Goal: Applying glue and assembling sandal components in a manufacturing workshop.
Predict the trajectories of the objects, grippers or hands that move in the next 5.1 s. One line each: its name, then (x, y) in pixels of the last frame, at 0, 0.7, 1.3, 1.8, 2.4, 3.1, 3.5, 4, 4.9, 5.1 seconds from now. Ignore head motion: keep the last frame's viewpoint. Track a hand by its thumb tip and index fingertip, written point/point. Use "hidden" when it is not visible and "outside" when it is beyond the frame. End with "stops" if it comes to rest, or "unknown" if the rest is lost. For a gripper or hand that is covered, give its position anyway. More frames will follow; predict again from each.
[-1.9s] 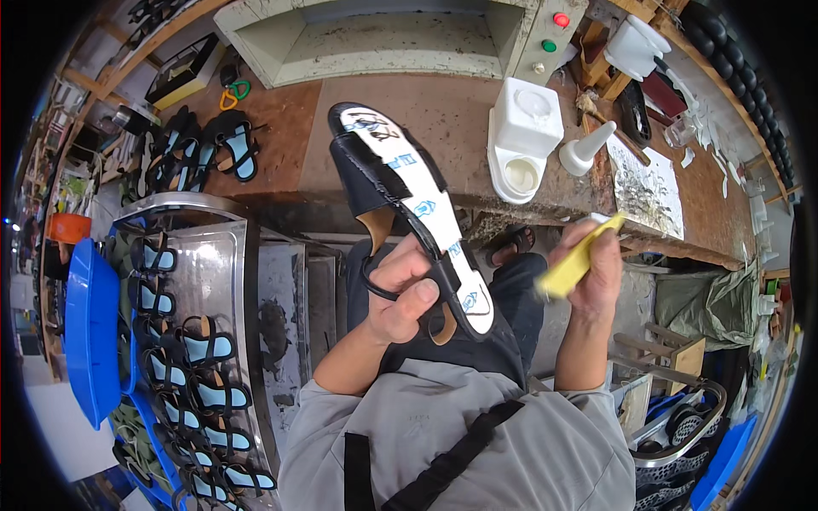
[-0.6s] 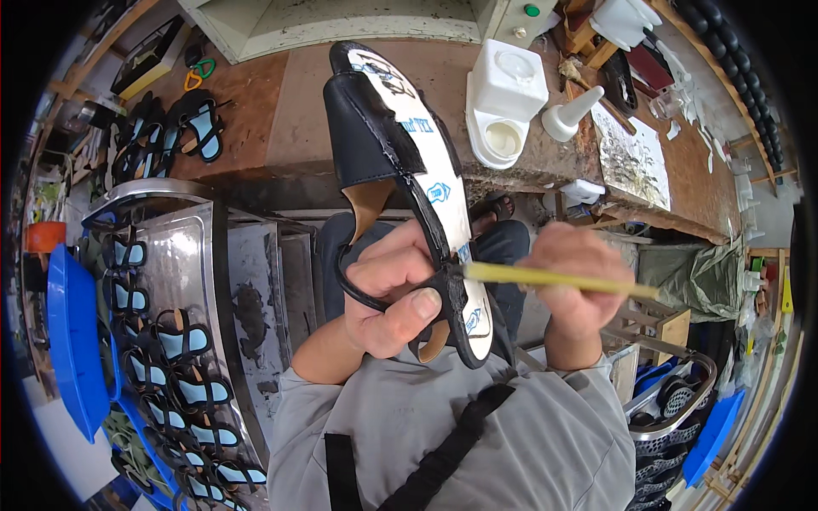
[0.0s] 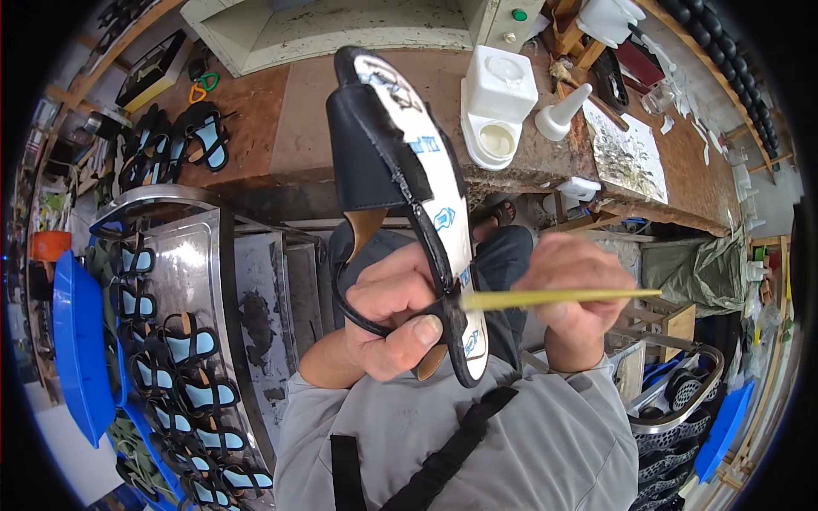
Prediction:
yellow glue brush: (557, 298) (579, 258) (545, 111) hidden (668, 25) (561, 37) (439, 9) (418, 107) (510, 189) (523, 188)
black sandal with white underside: (415, 211) (357, 195) outside hidden hidden hidden hidden hidden hidden hidden
pair of black sandals with blue insoles: hidden hidden hidden hidden hidden hidden (123, 379) (161, 393) (237, 118) (331, 89)
left hand: (435, 333)/(421, 325) (377, 293)/(384, 295) (408, 69)/(403, 51) unknown
right hand: (536, 309)/(538, 288) (585, 256)/(578, 247) (521, 96)/(521, 109) unknown

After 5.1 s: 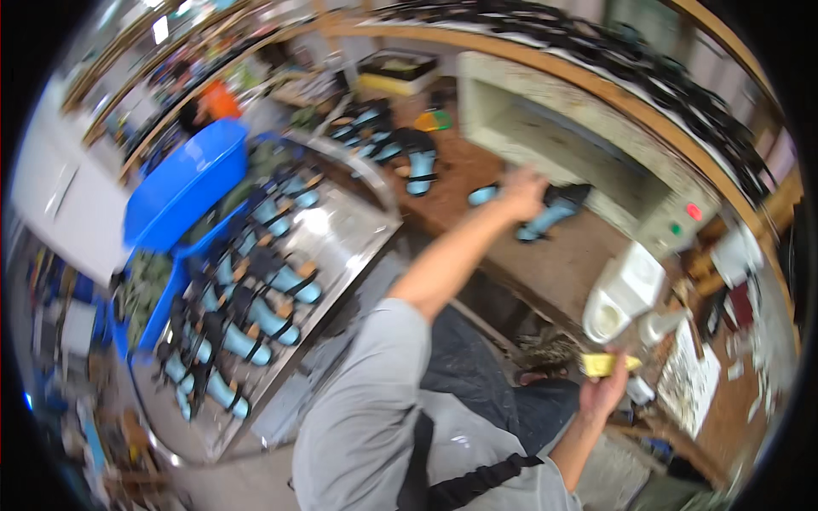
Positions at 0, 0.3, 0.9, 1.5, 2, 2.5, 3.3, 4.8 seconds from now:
yellow glue brush: (606, 364) (598, 344) (559, 328) (561, 330) (560, 326) (565, 330) (566, 337) (587, 362)
bunch of black sandals with blue insoles: (265, 314) (265, 314) (265, 314) (265, 314) (265, 314) (275, 288) (259, 286) (474, 151)
left hand: (540, 202)/(546, 181) (425, 272)/(406, 242) (295, 268)/(255, 273) (262, 308)/(244, 295) (296, 253)/(269, 261) (255, 259)/(249, 259) (250, 270)/(239, 273) (494, 128)/(481, 112)
right hand: (630, 355)/(614, 351) (620, 331)/(604, 327) (580, 312)/(564, 311) (581, 313)/(565, 314) (580, 306)/(564, 310) (586, 312)/(569, 314) (589, 318)/(571, 320) (607, 348)/(592, 348)

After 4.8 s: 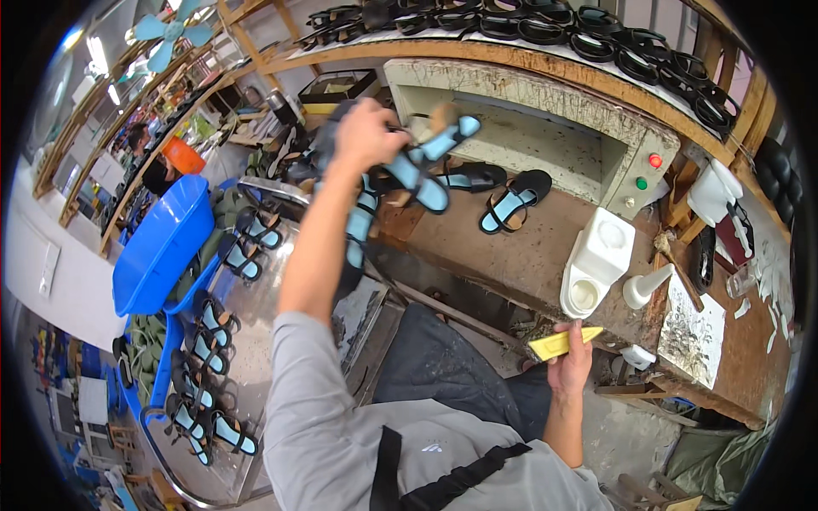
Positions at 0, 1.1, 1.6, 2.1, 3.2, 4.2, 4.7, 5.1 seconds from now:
yellow glue brush: (562, 342) (547, 312) (535, 281) (521, 288) (542, 316) (551, 283) (618, 313) (596, 313)
bunch of black sandals with blue insoles: (396, 164) (479, 166) stops
black sandal with white underside marked 519: (355, 236) (409, 339) (409, 339) (405, 336) (490, 410) (500, 375) (502, 315) (514, 321)
left hand: (406, 136)/(392, 124) (404, 360)/(395, 361) (411, 353)/(401, 344) (394, 340)/(391, 333) (470, 361)/(487, 346) (499, 343)/(516, 351) (495, 285)/(507, 289) (502, 291)/(520, 297)
right hand: (580, 323)/(565, 327) (553, 315)/(553, 298) (534, 280)/(535, 294) (521, 297)/(523, 280) (534, 324)/(542, 290) (545, 290)/(553, 269) (613, 311)/(612, 307) (591, 310)/(594, 305)

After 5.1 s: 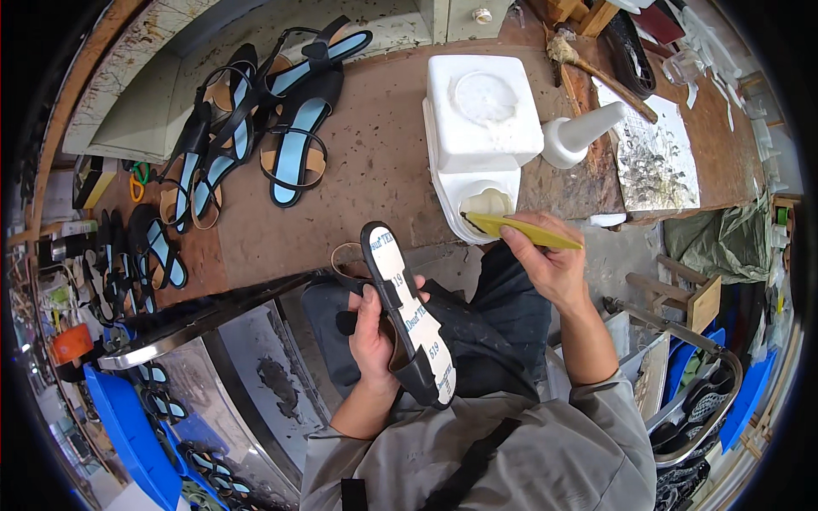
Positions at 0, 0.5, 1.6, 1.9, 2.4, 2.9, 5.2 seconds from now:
yellow glue brush: (521, 231) (526, 222) (497, 470) (512, 482) (501, 484) (517, 485) (477, 375)
black sandal with white underside marked 519: (405, 317) (402, 318) (410, 451) (414, 461) (409, 454) (416, 455) (298, 386)
left hand: (362, 290)/(393, 269) (358, 293)/(386, 268) (372, 453)/(392, 400) (381, 469)/(409, 419) (367, 454)/(404, 428) (369, 459)/(409, 433) (221, 397)/(223, 356)
right hand: (511, 231)/(511, 219) (514, 223)/(510, 219) (490, 476)/(492, 462) (506, 487)/(508, 472) (495, 495)/(498, 474) (506, 484)/(511, 482) (473, 365)/(454, 354)

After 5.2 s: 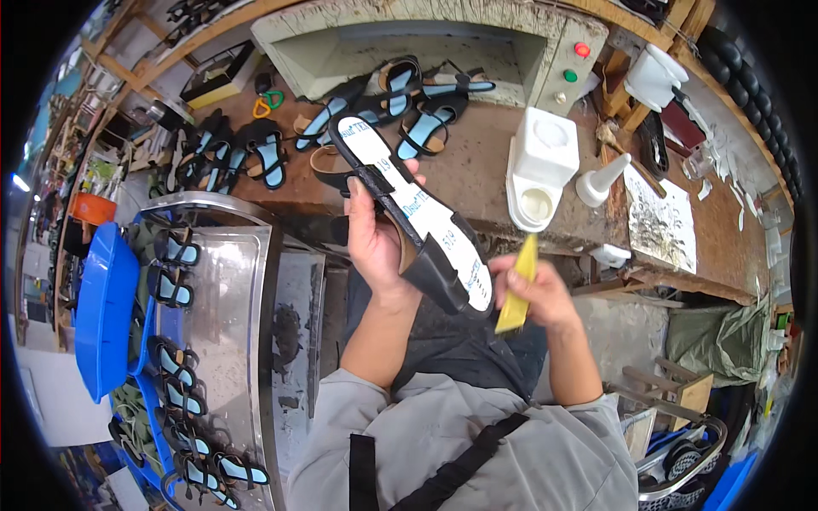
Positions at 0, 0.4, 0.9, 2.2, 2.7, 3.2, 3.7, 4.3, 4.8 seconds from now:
yellow glue brush: (518, 286) (537, 281) (539, 276) (550, 247) (543, 313) (546, 357) (557, 363) (555, 289) (565, 394)
black sandal with white underside marked 519: (412, 215) (453, 194) (428, 216) (470, 227) (461, 262) (462, 279) (470, 288) (459, 280) (421, 260)
left hand: (352, 191)/(384, 162) (409, 300)/(410, 253) (442, 262)/(446, 250) (466, 299)/(481, 287) (452, 327)/(475, 319) (449, 336)/(463, 333) (452, 345)/(468, 338) (445, 347)/(465, 336) (436, 313)/(437, 305)
right hand: (519, 270)/(504, 268) (533, 256)/(513, 254) (534, 263)/(518, 272) (539, 254)/(541, 241) (528, 321)/(533, 304) (530, 368)/(538, 347) (547, 372)/(548, 353) (560, 294)/(553, 281) (556, 407)/(552, 387)

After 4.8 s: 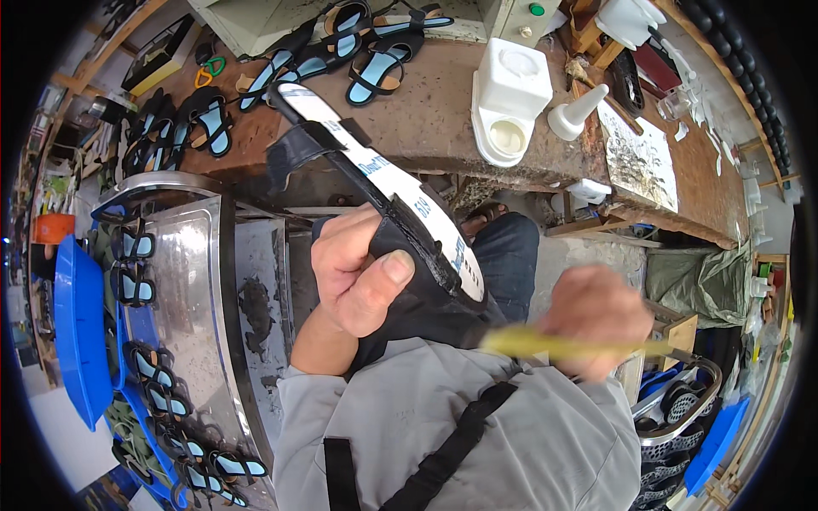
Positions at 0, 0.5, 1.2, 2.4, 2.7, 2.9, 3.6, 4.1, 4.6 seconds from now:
yellow glue brush: (575, 345) (546, 190) (521, 238) (554, 250) (557, 278) (570, 281) (552, 308) (504, 331) (555, 161)
black sandal with white underside marked 519: (383, 198) (395, 264) (360, 178) (463, 235) (462, 238) (469, 242) (443, 270) (394, 295) (393, 224)
left hand: (409, 261)/(409, 251) (306, 282)/(335, 298) (340, 224)/(323, 172) (444, 231)/(474, 182) (447, 230)/(475, 188) (455, 241)/(477, 200) (432, 289)/(458, 238) (364, 300)/(405, 235) (373, 218)/(375, 169)
right hand: (566, 361)/(559, 338) (544, 156)/(510, 151) (520, 205)/(502, 227) (531, 258)/(544, 237) (532, 288)/(545, 264) (554, 292)/(561, 269) (540, 322)/(542, 293) (489, 345)/(489, 326) (547, 159)/(544, 159)

